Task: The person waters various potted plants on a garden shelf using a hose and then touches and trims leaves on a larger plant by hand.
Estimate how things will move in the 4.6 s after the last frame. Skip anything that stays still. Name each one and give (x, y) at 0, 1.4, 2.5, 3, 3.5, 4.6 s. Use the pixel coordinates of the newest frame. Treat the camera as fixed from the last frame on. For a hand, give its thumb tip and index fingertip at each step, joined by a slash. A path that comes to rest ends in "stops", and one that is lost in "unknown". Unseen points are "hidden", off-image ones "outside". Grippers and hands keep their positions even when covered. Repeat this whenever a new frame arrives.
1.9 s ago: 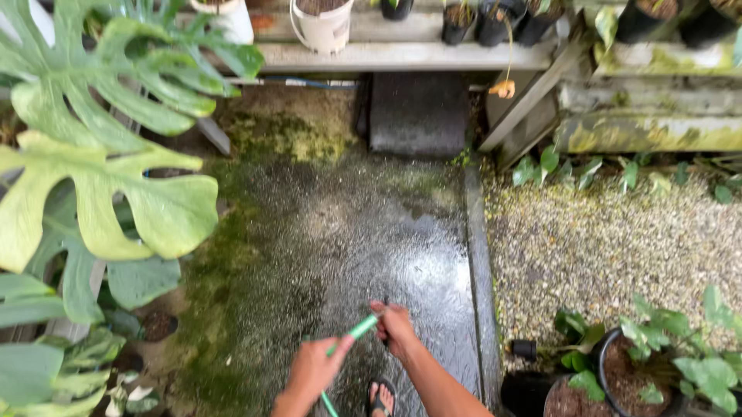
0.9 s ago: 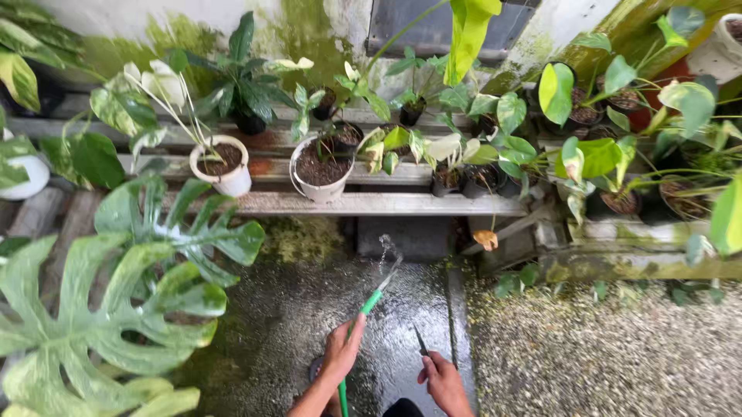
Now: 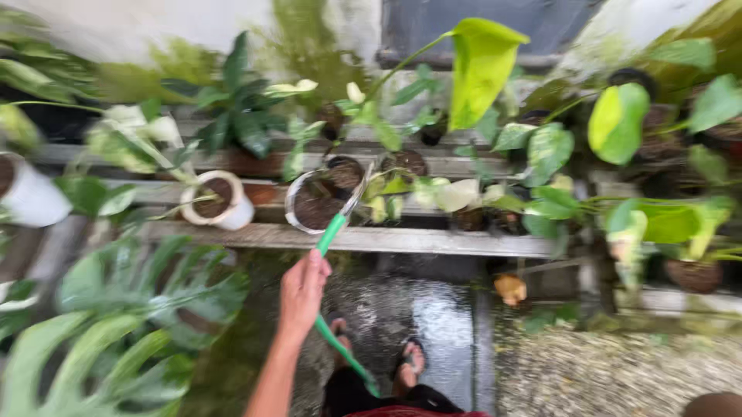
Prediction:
green garden hose: (328, 237) (420, 297) (510, 243) (513, 248) (464, 278) (467, 391)
small black knife: hidden hidden hidden hidden (514, 251) (445, 231)
dried brown leaf: (510, 288) (510, 288) hidden hidden (490, 326) (421, 410)
left hand: (314, 255)/(327, 277) (407, 299)/(425, 307) (523, 241)/(519, 243) (528, 246)/(529, 249) (477, 279)/(481, 282) (474, 412)/(467, 399)
right hand: (490, 410)/(462, 354) (428, 305)/(437, 282) (557, 248)/(553, 243) (554, 244)/(553, 240) (527, 272)/(524, 261) outside

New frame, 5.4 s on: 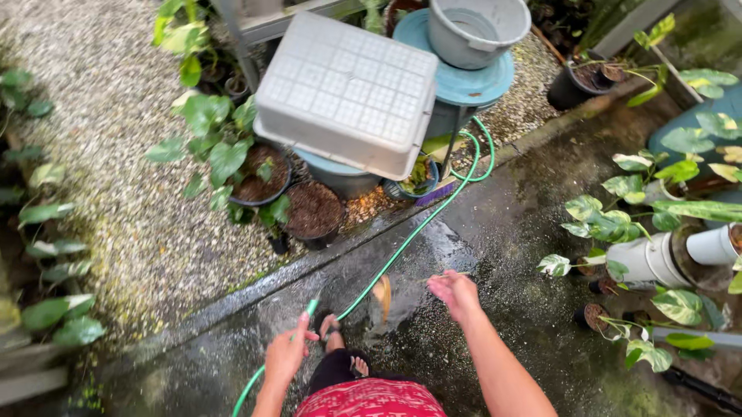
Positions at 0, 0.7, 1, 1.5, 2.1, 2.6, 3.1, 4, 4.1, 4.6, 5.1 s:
green garden hose: (307, 315) (408, 221) (417, 218) (408, 276) outside outside outside outside outside outside outside
dried brown leaf: (381, 295) (421, 191) (421, 191) (421, 191) hidden hidden hidden hidden hidden hidden hidden
left hand: (304, 317)/(313, 340) (412, 222)/(413, 245) (419, 218)/(430, 244) (377, 294)/(401, 281) outside outside outside outside outside outside outside
right hand: (449, 272)/(443, 272) (468, 168)/(462, 173) (446, 195)/(436, 205) (400, 260)/(384, 254) outside outside outside outside outside outside outside

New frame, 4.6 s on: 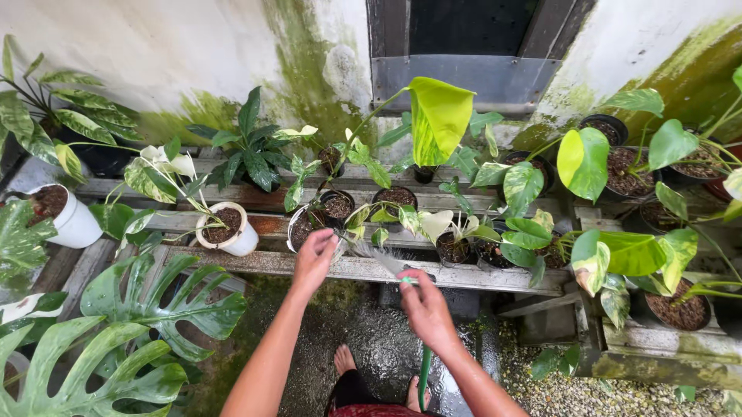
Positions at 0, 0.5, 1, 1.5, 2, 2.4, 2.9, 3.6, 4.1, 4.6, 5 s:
green garden hose: (409, 283) (380, 244) (375, 240) (441, 245) (418, 237) (368, 205) (416, 232) (490, 322) (518, 338) (493, 326) (465, 317)
small black pot with white-and-green leaved plant: (454, 248) (454, 248) (454, 248) (454, 248) (454, 248) (454, 248) (454, 248) (454, 248) (454, 248) (441, 253) (430, 246)
left hand: (335, 241)/(330, 232) (343, 179)/(333, 160) (329, 174)/(329, 159) (384, 191)/(386, 188) (384, 182)/(387, 181) (318, 164)/(319, 167) (341, 147)/(329, 130) (462, 278)/(463, 274) (471, 276)/(466, 274) (436, 260)/(427, 248) (419, 246)/(419, 242)
right hand: (404, 285)/(398, 280) (374, 245)/(371, 245) (371, 241)/(368, 239) (438, 244)/(436, 241) (414, 237)/(411, 234) (362, 204)/(361, 201) (411, 230)/(412, 228) (488, 318)/(484, 313) (514, 335)/(513, 327) (491, 325)/(489, 320) (462, 315)/(461, 313)

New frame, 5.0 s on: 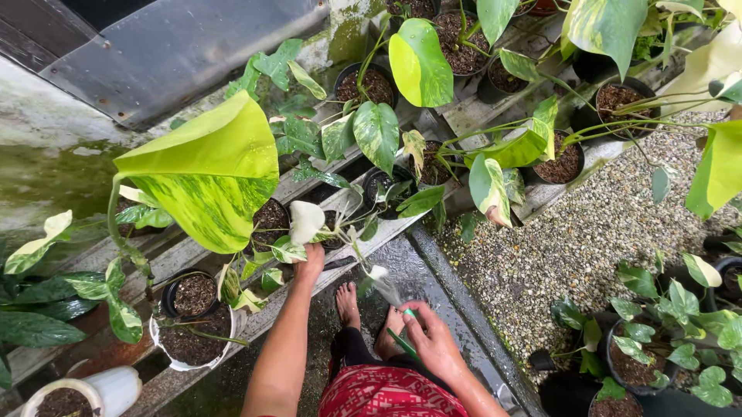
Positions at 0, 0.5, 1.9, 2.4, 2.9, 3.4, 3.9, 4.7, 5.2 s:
green garden hose: (409, 315) (414, 316) (413, 326) (409, 340) (423, 334) (450, 341) (439, 332) (416, 312) (351, 279)
left hand: (318, 240)/(315, 233) (320, 240)/(319, 225) (324, 224)/(324, 224) (326, 223)/(315, 223) (326, 270)/(332, 285) (356, 277)/(357, 265) (319, 290)/(337, 277) (343, 208)/(347, 200) (262, 180)/(248, 171)
right hand: (407, 318)/(404, 312) (412, 318)/(406, 313) (411, 331)/(405, 323) (409, 342)/(401, 335) (421, 337)/(415, 331) (449, 346)/(439, 336) (438, 335)/(428, 326) (414, 317)/(404, 305) (348, 285)/(342, 274)

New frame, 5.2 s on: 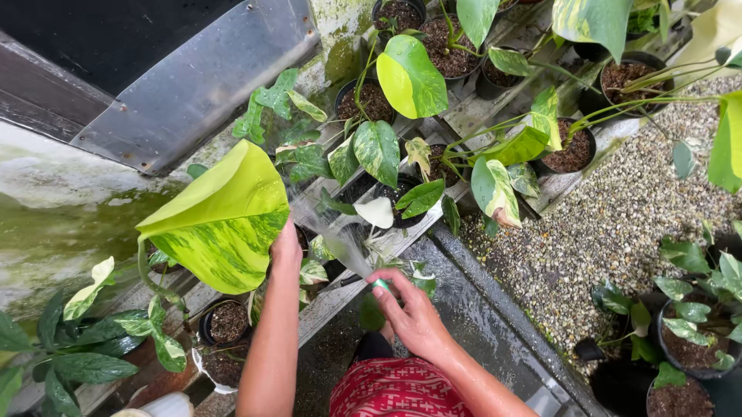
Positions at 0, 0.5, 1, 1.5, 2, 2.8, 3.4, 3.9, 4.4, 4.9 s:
green garden hose: (380, 286) (381, 274) (370, 284) (387, 283) (483, 295) (468, 291) (501, 272) (529, 260) (550, 256) (546, 270)
left hand: (284, 201)/(270, 194) (185, 291)/(189, 225) outside outside/(25, 245) (382, 236)/(387, 225) (420, 203)/(410, 172) (430, 195)/(424, 180) (479, 163)/(481, 171) (468, 174)/(473, 172) (458, 197)/(463, 188)
right hand: (378, 293)/(371, 282) (379, 280)/(371, 270) (367, 290)/(359, 281) (384, 289)/(376, 279) (479, 297)/(471, 289) (465, 292)/(457, 284) (498, 276)/(490, 267) (527, 263)/(516, 256) (547, 258)/(536, 250) (543, 274)/(533, 265)

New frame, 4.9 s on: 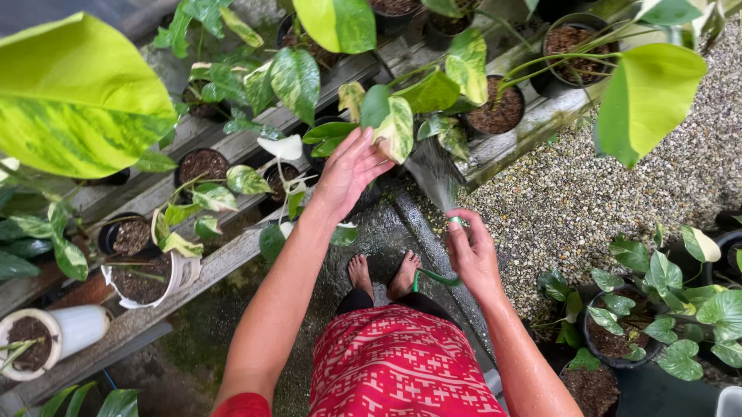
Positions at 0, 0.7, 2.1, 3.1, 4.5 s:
green garden hose: (456, 222) (395, 228) (377, 149) (372, 147) (325, 286)
left hand: (366, 132)/(382, 126) (318, 189)/(322, 174) (234, 42)/outside (236, 39)/(270, 4) (291, 260)/(303, 274)
right hand: (451, 225)/(446, 216) (390, 231)/(388, 220) (373, 150)/(369, 141) (366, 150)/(364, 139) (321, 292)/(317, 288)

